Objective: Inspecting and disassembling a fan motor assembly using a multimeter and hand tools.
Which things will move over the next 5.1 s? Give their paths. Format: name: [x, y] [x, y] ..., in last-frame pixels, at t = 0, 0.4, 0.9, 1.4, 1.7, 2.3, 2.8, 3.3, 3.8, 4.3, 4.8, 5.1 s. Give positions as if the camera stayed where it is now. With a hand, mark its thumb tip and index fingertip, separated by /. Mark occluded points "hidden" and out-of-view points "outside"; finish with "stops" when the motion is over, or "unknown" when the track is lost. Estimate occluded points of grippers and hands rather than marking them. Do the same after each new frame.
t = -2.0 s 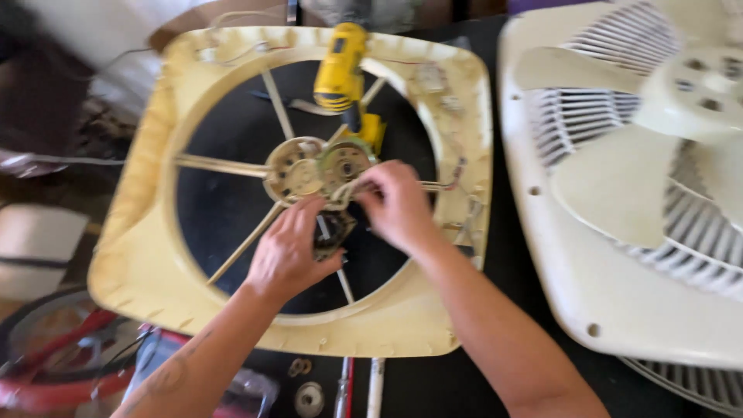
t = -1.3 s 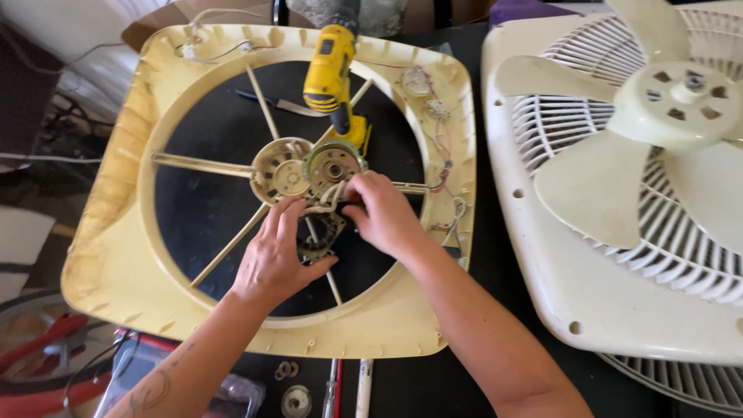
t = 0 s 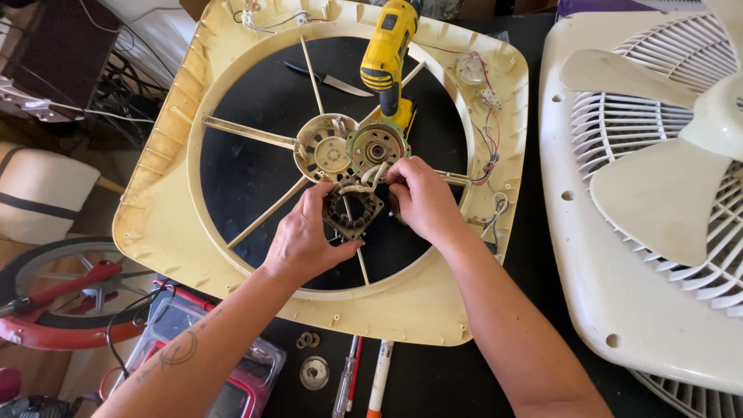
fan motor stator with copper windings and white leads: [352, 209] [345, 195] [342, 187] [342, 186] [341, 184] [345, 181] [347, 176] [347, 173] [347, 173] [350, 171] [365, 172] [366, 172]
left hand: [359, 247]/[330, 184] [350, 222]/[316, 176] [344, 211]/[309, 170] [342, 208]/[310, 169] [342, 204]/[308, 168] [341, 199]/[305, 166] [345, 179]/[308, 160] [338, 163]/[307, 162] [331, 148]/[304, 158] [348, 141]/[309, 154] [374, 145]/[327, 155] [375, 144]/[327, 155]
right hand: [390, 189]/[390, 182] [390, 189]/[390, 182] [391, 188]/[388, 182] [390, 189]/[387, 183] [390, 189]/[387, 183] [375, 188]/[376, 183] [380, 184]/[376, 177] [382, 183]/[374, 172] [384, 183]/[375, 166] [384, 183]/[381, 166] [373, 191]/[390, 171] [378, 188]/[390, 169]

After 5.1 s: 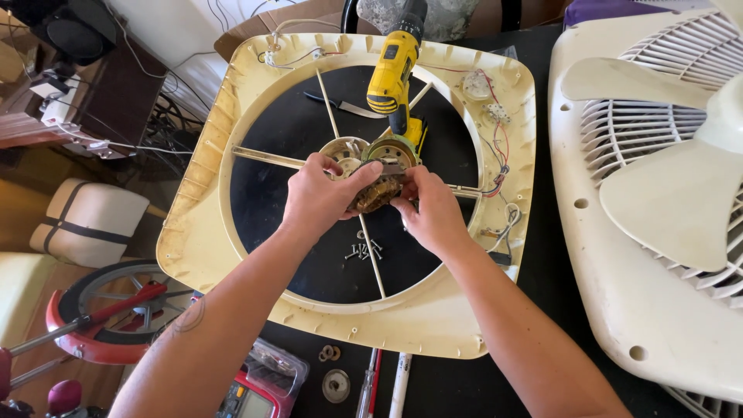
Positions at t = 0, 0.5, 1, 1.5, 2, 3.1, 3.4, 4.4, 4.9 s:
fan motor stator with copper windings and white leads: [377, 188] [380, 178] [383, 177] [383, 183] [386, 190] [374, 220] [375, 219] [378, 222] [371, 222]
left hand: [381, 162]/[340, 174] [384, 149]/[347, 168] [389, 146]/[364, 173] [389, 161]/[362, 184] [390, 201]/[360, 187] [380, 252]/[347, 214] [381, 253]/[348, 217] [387, 255]/[354, 224] [387, 255]/[352, 224]
right hand: [392, 203]/[402, 185] [390, 197]/[402, 183] [389, 198]/[402, 182] [383, 202]/[403, 187] [376, 205]/[401, 203] [396, 236]/[400, 208] [398, 236]/[401, 208] [396, 243]/[401, 208] [384, 220]/[386, 189]

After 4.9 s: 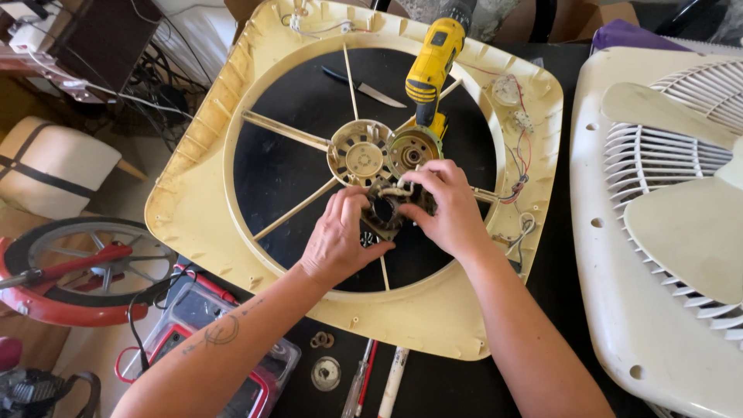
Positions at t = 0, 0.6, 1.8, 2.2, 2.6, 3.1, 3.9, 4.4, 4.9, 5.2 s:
fan motor stator with copper windings and white leads: [384, 210] [387, 212] [390, 217] [390, 215] [391, 213] [393, 219] [396, 222] [408, 231] [413, 236] [412, 235]
silver utility knife with black grip: hidden outside outside outside outside [294, 410] [305, 402] [317, 297] [404, 183] [400, 177]
left hand: [395, 245]/[366, 209] [353, 348]/[345, 359] outside/[317, 414] outside/[324, 407] outside/[306, 411] outside/[288, 401] outside/[303, 395] [337, 322]/[320, 317] [415, 207]/[399, 193] [413, 198]/[399, 184]
right hand: [397, 209]/[405, 178] [409, 204]/[414, 185] [410, 200]/[412, 195] [410, 197]/[410, 189] [412, 196]/[411, 187] [410, 202]/[414, 186] [423, 185]/[420, 182] [449, 176]/[442, 161] [427, 194]/[431, 185] [425, 198]/[424, 194]

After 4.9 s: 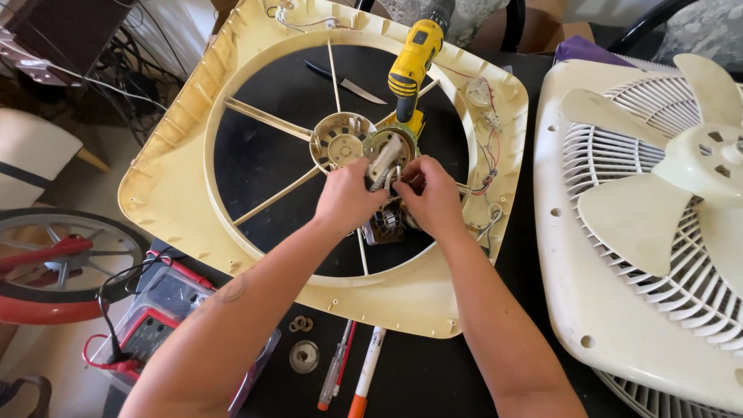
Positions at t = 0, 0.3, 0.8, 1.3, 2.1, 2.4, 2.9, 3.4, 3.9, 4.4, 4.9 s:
silver utility knife with black grip: [378, 171] [374, 166] [367, 162] [326, 199] [345, 206] [343, 198] [340, 196] [345, 201] [344, 200] [331, 178] [345, 207]
left hand: [388, 195]/[373, 182] [386, 187]/[373, 174] [381, 178]/[361, 160] [347, 205]/[349, 182] [360, 216]/[371, 190] [360, 212]/[366, 189] [357, 210]/[364, 188] [360, 212]/[370, 184] [360, 209]/[369, 182] [345, 186]/[347, 160] [357, 217]/[367, 192]
right hand: [399, 184]/[403, 176] [398, 188]/[396, 184] [388, 192]/[395, 188] [387, 200]/[392, 192] [388, 204]/[394, 199] [384, 201]/[394, 195] [386, 197]/[394, 194] [385, 203]/[394, 202] [387, 201]/[396, 202] [387, 200]/[393, 200] [387, 210]/[392, 201]

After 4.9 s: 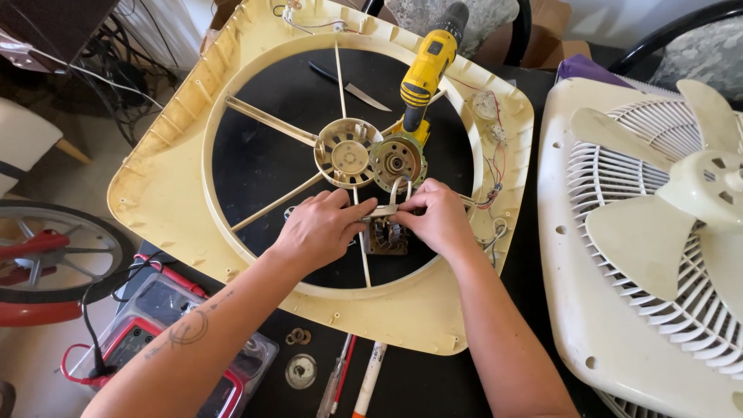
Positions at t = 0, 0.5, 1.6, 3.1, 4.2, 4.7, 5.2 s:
silver utility knife with black grip: [352, 215] [349, 206] [341, 210] [357, 178] stops
left hand: [364, 225]/[374, 201] [360, 212]/[359, 193] [350, 213]/[338, 215] [386, 204]/[359, 193] [383, 205]/[355, 196] [386, 206]/[359, 194] [385, 211]/[366, 194]
right hand: [394, 219]/[399, 210] [407, 222]/[412, 193] [402, 213]/[399, 210] [388, 210]/[392, 211] [383, 207]/[393, 211] [385, 207]/[393, 215] [390, 213]/[393, 213]

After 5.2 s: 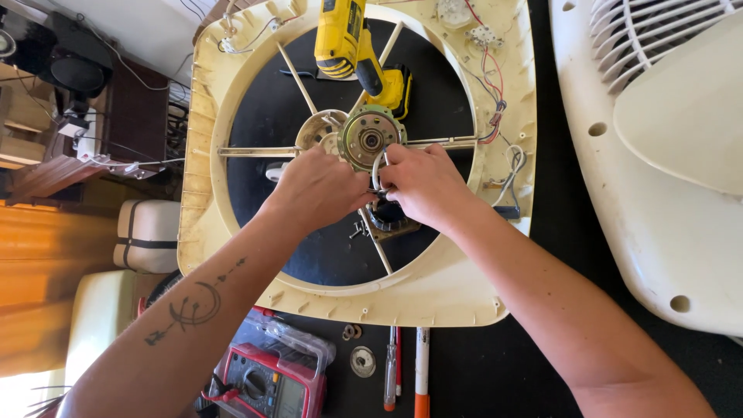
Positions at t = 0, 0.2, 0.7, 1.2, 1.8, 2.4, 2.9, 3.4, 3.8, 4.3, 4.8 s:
silver utility knife with black grip: [325, 182] [325, 186] [325, 189] [326, 191] [330, 184] [343, 181] [330, 196] [330, 198] [326, 211] [320, 229] [337, 227]
left hand: [372, 197]/[348, 188] [370, 194]/[343, 190] [366, 195]/[340, 196] [366, 198]/[342, 198] [367, 185]/[354, 200] [385, 192]/[368, 186] [375, 200]/[349, 202] [375, 199]/[346, 204] [332, 207]/[327, 210] [311, 265]/[318, 236] [330, 245]/[308, 245]

